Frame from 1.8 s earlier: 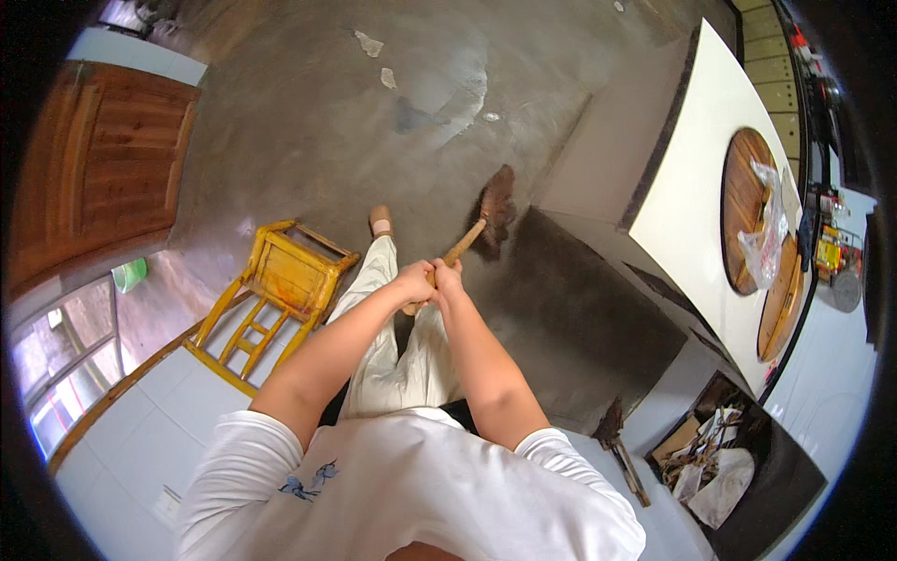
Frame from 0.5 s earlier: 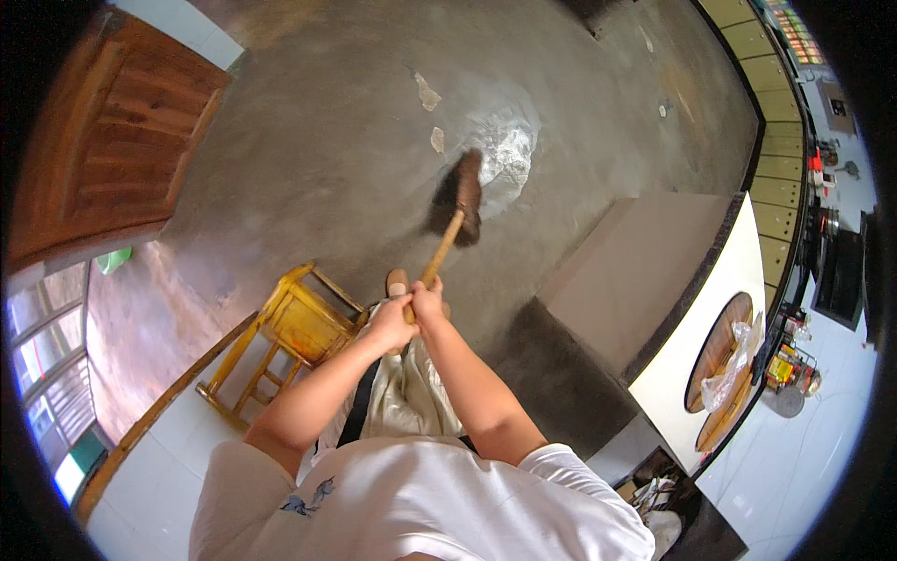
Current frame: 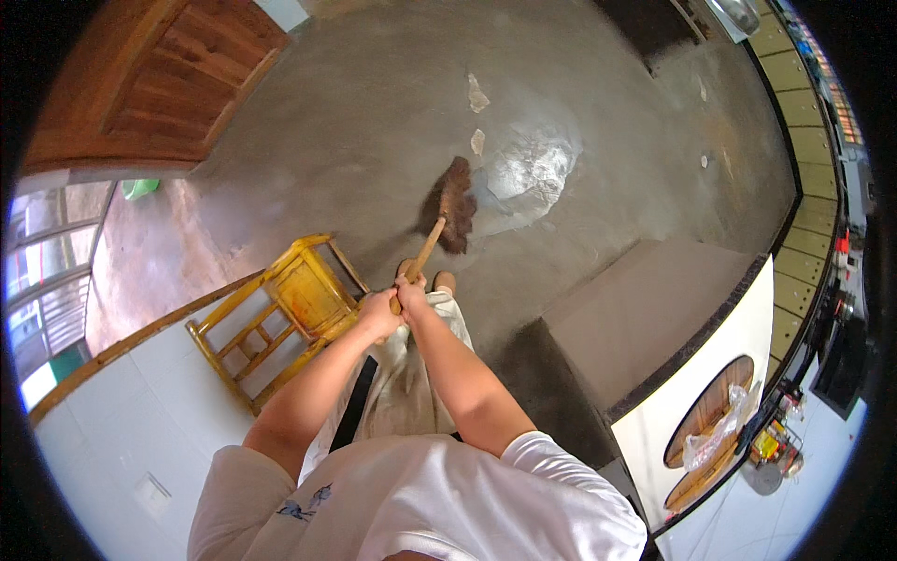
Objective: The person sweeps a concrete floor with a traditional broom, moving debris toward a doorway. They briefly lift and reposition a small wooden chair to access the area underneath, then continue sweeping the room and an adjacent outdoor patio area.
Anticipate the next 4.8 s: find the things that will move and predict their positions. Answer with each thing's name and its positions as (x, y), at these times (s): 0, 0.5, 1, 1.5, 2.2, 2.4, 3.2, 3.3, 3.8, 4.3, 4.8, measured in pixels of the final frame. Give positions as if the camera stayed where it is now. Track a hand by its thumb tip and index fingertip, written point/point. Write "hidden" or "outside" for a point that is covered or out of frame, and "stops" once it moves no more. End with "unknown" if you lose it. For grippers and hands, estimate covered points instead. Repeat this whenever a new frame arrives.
wooden-handled broom with brown bristles: (440, 226) (438, 252) (311, 209) (226, 251) (236, 294) (236, 301) (303, 405) (304, 400) (292, 391) (285, 328) (333, 302)
small yellow wooden chair: (290, 304) (290, 304) (290, 304) (290, 304) (290, 310) (294, 313) (370, 390) stops
left hand: (408, 315)/(400, 297) (415, 326)/(411, 313) (317, 290)/(315, 279) (233, 285)/(246, 290) (280, 373)/(286, 383) (288, 373)/(297, 384) (371, 453)/(375, 459) (371, 451)/(374, 458) (352, 368)/(365, 354) (286, 286)/(288, 282) (304, 256)/(321, 249)
right hand: (399, 279)/(415, 273) (414, 290)/(432, 282) (321, 264)/(339, 247) (247, 272)/(236, 269) (227, 314)/(209, 311) (227, 312)/(213, 311) (312, 411)/(297, 407) (311, 410)/(295, 407) (313, 389)/(301, 395) (253, 291)/(263, 306) (267, 248)/(279, 260)

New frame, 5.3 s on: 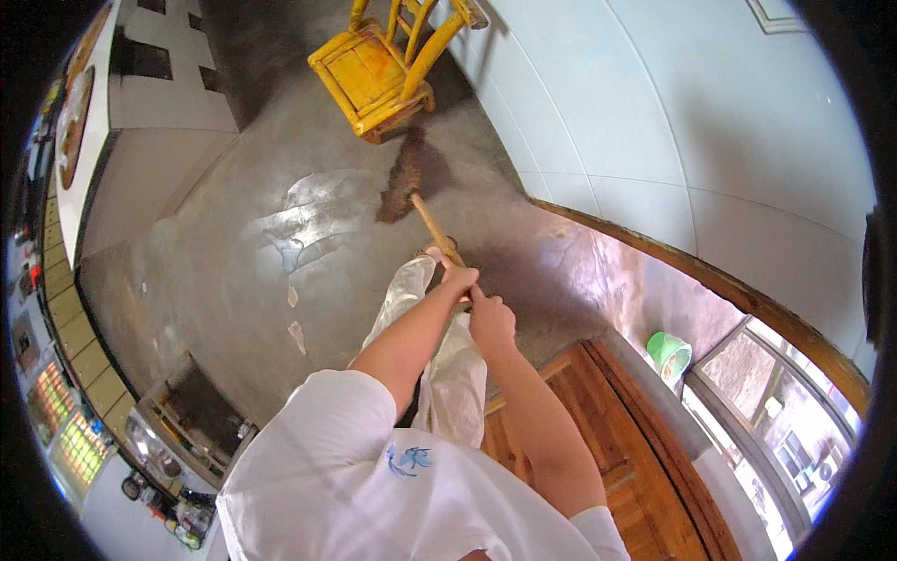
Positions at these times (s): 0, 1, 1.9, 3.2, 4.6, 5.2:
wooden-handled broom with brown bristles: (421, 208) (515, 257) (483, 285) (585, 309) (650, 291) (665, 310)
left hand: (474, 276)/(441, 256) (540, 316)/(518, 300) (521, 345)/(495, 330) (606, 348)/(588, 340) (636, 348)/(623, 329) (649, 356)/(633, 337)
right hand: (478, 305)/(474, 294) (543, 362)/(548, 339) (518, 392)/(521, 369) (620, 378)/(617, 362) (652, 382)/(656, 365) (650, 381)/(651, 373)

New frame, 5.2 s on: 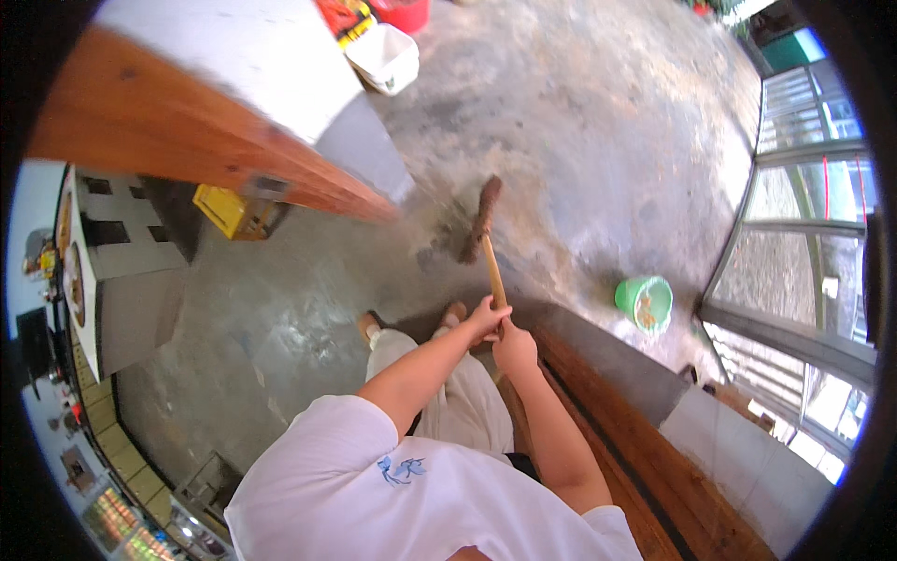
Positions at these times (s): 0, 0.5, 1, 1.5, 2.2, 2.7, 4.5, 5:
wooden-handled broom with brown bristles: (488, 247) (364, 308) (337, 299) (379, 291) (449, 245) (511, 206) (267, 238) hidden
left hand: (510, 309)/(495, 297) (377, 267)/(376, 274) (168, 91)/(153, 84) (195, 113)/(195, 104) (508, 308)/(506, 312) (547, 292)/(542, 296) (157, 82)/(127, 81) (188, 372)/(179, 373)
right hand: (495, 335)/(501, 326) (421, 323)/(422, 318) (395, 338)/(397, 336) (418, 335)/(421, 337) (514, 321)/(508, 308) (554, 313)/(550, 294) (248, 316)/(237, 279) (176, 339)/(162, 298)

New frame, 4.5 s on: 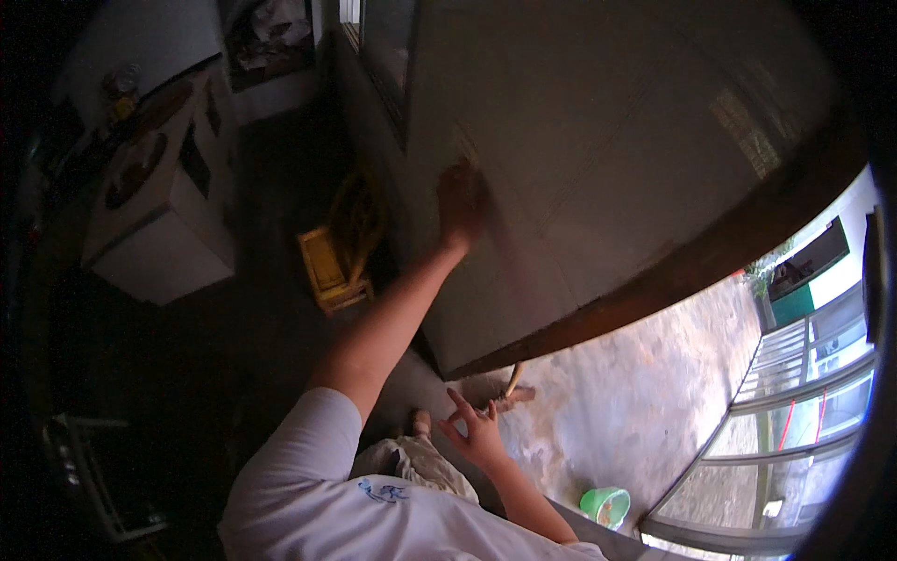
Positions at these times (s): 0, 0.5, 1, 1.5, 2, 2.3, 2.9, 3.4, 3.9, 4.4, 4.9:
left hand: (487, 195)/(467, 158) (253, 402)/(231, 389) (130, 391)/(121, 377) (85, 370)/(81, 377) (51, 310)/(48, 305) (47, 272)/(44, 272) (41, 264)/(41, 260) (40, 242)/(40, 237) (42, 236)/(43, 231) (45, 246)/(48, 239) (44, 276)/(46, 276)
right hand: (445, 427)/(451, 396) (299, 383)/(305, 336) (129, 345)/(117, 329) (63, 307)/(59, 305) (52, 267)/(46, 257) (51, 248)/(53, 231) (41, 237)/(39, 237) (60, 204)/(60, 202) (56, 207)/(60, 201) (42, 256)/(45, 253) (37, 281)/(37, 276)

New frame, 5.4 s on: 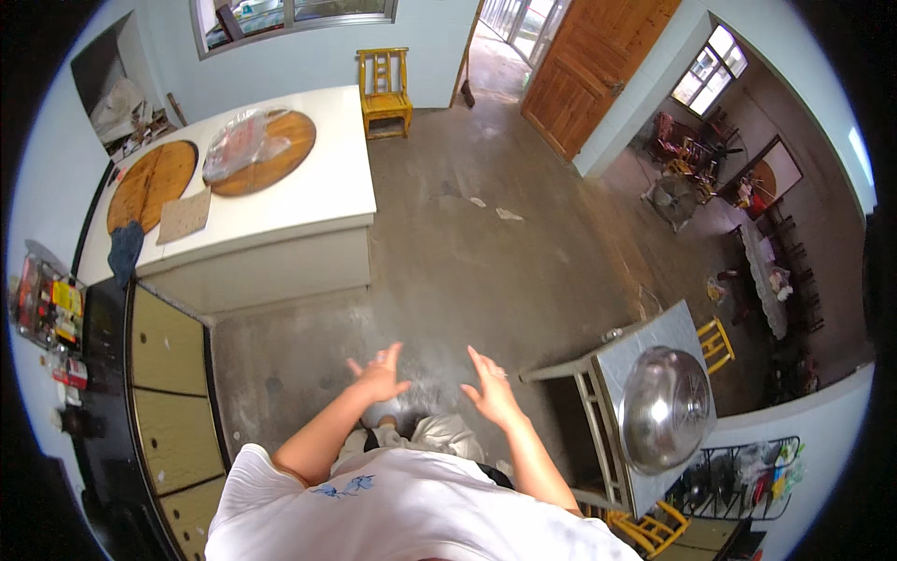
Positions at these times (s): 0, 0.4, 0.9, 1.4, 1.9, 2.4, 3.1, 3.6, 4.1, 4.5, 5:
left hand: (407, 386)/(395, 346) (467, 261)/(462, 235) (452, 154)/(443, 146) (502, 80)/(495, 72) (472, 40)/(468, 36) (442, 7)/(435, 1) (480, 62)/(477, 63) (485, 55)/(487, 54) (494, 54)/(495, 54) (493, 59)/(494, 63) (490, 51)/(489, 55)
right hand: (469, 390)/(474, 354) (520, 243)/(522, 219) (514, 135)/(504, 131) (533, 90)/(536, 91) (505, 47)/(500, 45) (505, 40)/(500, 39) (465, 45)/(459, 44) (490, 42)/(488, 45) (502, 41)/(498, 46) (499, 47)/(494, 52) (497, 40)/(492, 43)

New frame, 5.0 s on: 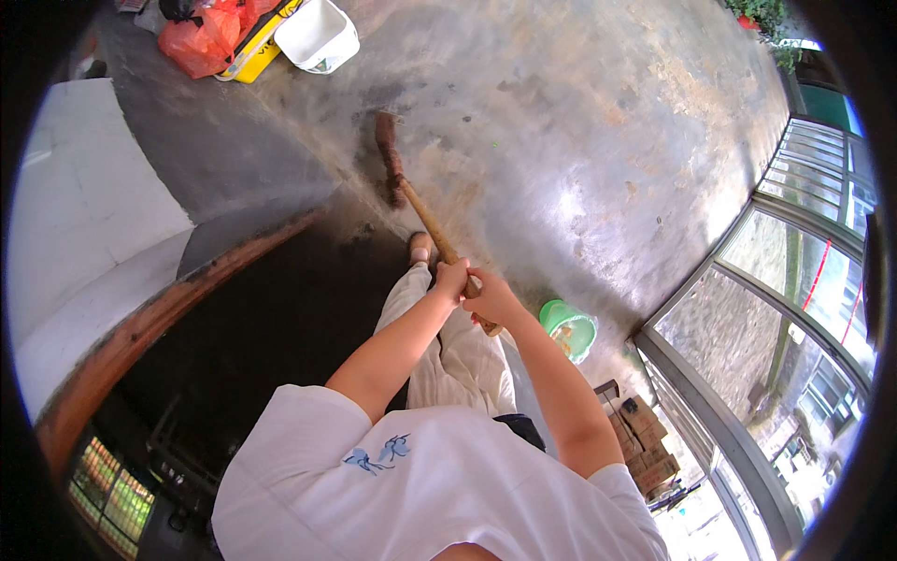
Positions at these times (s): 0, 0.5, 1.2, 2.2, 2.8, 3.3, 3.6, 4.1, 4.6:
wooden-handled broom with brown bristles: (411, 196) (395, 198) (420, 195) (480, 195) (427, 134) (352, 138) (413, 128) (408, 139) (415, 116)
left hand: (467, 263)/(463, 259) (466, 245)/(465, 254) (518, 273)/(487, 263) (567, 266)/(552, 256) (515, 200)/(489, 189) (403, 151)/(387, 154) (453, 155)/(432, 156) (462, 171)/(437, 167) (482, 146)/(461, 145)
right hand: (468, 302)/(470, 273) (483, 275)/(487, 257) (533, 304)/(528, 282) (579, 293)/(573, 270) (529, 237)/(523, 211) (403, 162)/(397, 151) (450, 175)/(447, 155) (463, 194)/(462, 176) (495, 174)/(484, 148)

